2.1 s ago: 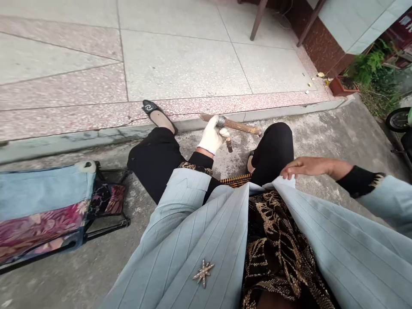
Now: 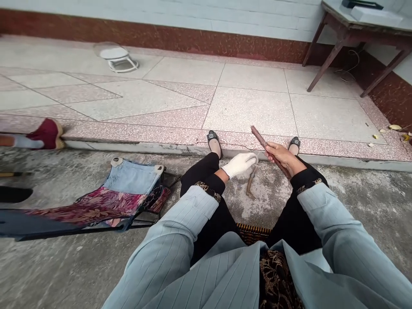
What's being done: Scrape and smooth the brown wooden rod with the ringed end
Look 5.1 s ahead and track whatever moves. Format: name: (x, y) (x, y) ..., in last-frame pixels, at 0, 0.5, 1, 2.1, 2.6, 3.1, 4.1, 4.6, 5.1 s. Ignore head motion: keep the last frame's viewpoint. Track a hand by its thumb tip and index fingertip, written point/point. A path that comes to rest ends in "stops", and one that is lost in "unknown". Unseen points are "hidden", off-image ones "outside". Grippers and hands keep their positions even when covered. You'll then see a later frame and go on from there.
brown wooden rod with metal ring: (270, 150) (262, 193) (273, 159) (272, 167) (284, 149) (276, 183) (266, 183) (279, 151) (272, 164)
scraping knife with hooked wooden handle: (252, 174) (252, 180) (251, 187) (251, 185) (248, 182) (250, 178) (254, 174) (252, 181) (253, 178)
left hand: (256, 161)/(256, 162) (253, 171)/(255, 174) (257, 181)/(257, 183) (255, 177)/(254, 179) (261, 167)/(263, 168) (266, 159)/(267, 161) (253, 158)/(254, 161) (264, 171)/(262, 175) (258, 164)/(258, 167)
right hand: (263, 147)/(260, 146) (265, 197)/(261, 199) (268, 160)/(269, 162) (269, 170)/(269, 170) (280, 152)/(281, 155) (277, 187)/(276, 188) (269, 188)/(265, 190) (277, 151)/(277, 152) (272, 171)/(268, 172)

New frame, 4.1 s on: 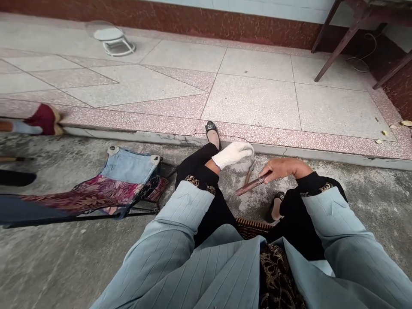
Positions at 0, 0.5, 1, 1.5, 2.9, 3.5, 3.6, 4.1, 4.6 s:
brown wooden rod with metal ring: (263, 179) (280, 145) (270, 160) (280, 142) (268, 176) (287, 151) (287, 159) (269, 163) (278, 154)
scraping knife with hooked wooden handle: (251, 169) (249, 176) (250, 173) (247, 178) (249, 171) (242, 183) (242, 183) (239, 180) (241, 184)
left hand: (251, 152)/(252, 155) (262, 167)/(259, 170) (255, 159)/(256, 161) (263, 168)/(262, 172) (254, 159)/(254, 162) (260, 172)/(259, 175) (260, 171)/(260, 173) (252, 154)/(252, 158) (259, 170)/(256, 172)
right hand: (266, 184)/(262, 186) (277, 146)/(277, 146) (269, 167)/(266, 168) (277, 143)/(276, 143) (271, 181)/(267, 181) (277, 151)/(278, 152) (276, 163)/(278, 164) (270, 168)/(262, 167) (270, 155)/(270, 156)

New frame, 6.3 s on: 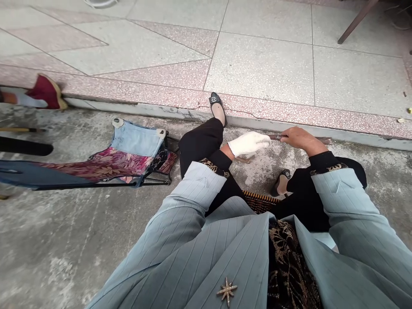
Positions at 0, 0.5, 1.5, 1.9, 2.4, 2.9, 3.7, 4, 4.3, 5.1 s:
brown wooden rod with metal ring: (293, 138) (292, 120) (292, 121) (294, 141) (289, 124) (296, 142) (294, 133) (276, 156) (286, 131) (277, 157)
right hand: (281, 140)/(283, 142) (287, 124)/(286, 129) (290, 123)/(290, 127) (281, 144)/(284, 145) (284, 127)/(285, 132) (285, 146)/(286, 149) (284, 134)/(287, 136) (278, 158)/(278, 161) (283, 134)/(285, 139) (279, 160)/(273, 161)

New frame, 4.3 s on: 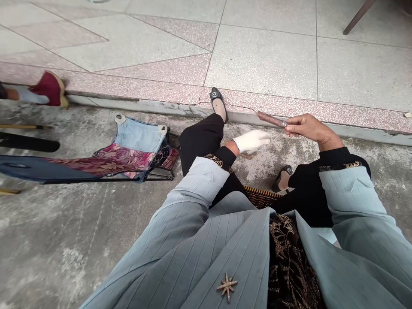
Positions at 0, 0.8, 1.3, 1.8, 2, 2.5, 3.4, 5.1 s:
brown wooden rod with metal ring: (287, 126) (278, 152) (285, 128) (280, 155) (293, 123) (298, 142) (296, 139) (291, 129)
left hand: (269, 141)/(268, 144) (267, 139)/(266, 142) (274, 147)/(271, 152) (268, 143)/(268, 145) (271, 142)/(269, 146) (270, 149)/(269, 151) (269, 148)/(268, 150) (275, 147)/(272, 148)
right hand: (284, 129)/(286, 134) (280, 155)/(274, 156) (281, 130)/(282, 134) (282, 160)/(285, 162) (289, 125)/(288, 131) (285, 146)/(288, 148) (281, 143)/(282, 144) (289, 131)/(290, 138)

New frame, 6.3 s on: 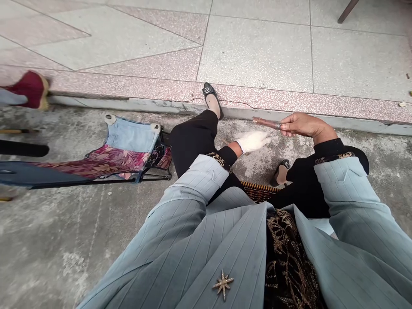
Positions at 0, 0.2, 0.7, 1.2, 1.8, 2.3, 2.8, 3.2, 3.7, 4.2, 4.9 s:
brown wooden rod with metal ring: (281, 127) (279, 128) (291, 135) (278, 130) (286, 137) (275, 133) (277, 125) (284, 135) (274, 142) (286, 131) (279, 130)
left hand: (269, 138)/(266, 139) (270, 143)/(267, 144) (269, 149)/(263, 150) unknown
right hand: (277, 130)/(284, 134) (272, 129)/(278, 134) (275, 138)/(280, 139) (274, 133)/(279, 138) (271, 140)/(275, 139) (273, 139)/(277, 143) (272, 127)/(277, 131) (274, 138)/(279, 141) (276, 148)/(279, 150) (275, 130)/(277, 131) (277, 136)/(277, 139)

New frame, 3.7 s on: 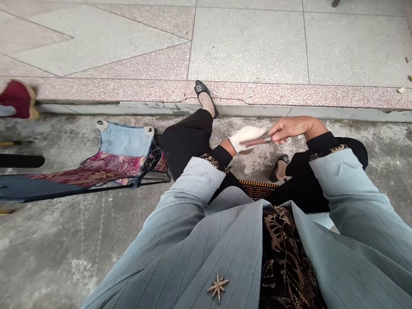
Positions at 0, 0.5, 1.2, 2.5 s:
brown wooden rod with metal ring: (270, 138) (283, 126) (274, 126) (274, 120)
left hand: (265, 138)/(264, 137) (267, 145)/(264, 146) (263, 132)/(260, 134) (265, 138)/(262, 140)
right hand: (272, 145)/(276, 146) (271, 125)/(274, 127) (273, 132)/(273, 135) (273, 123)/(273, 127)

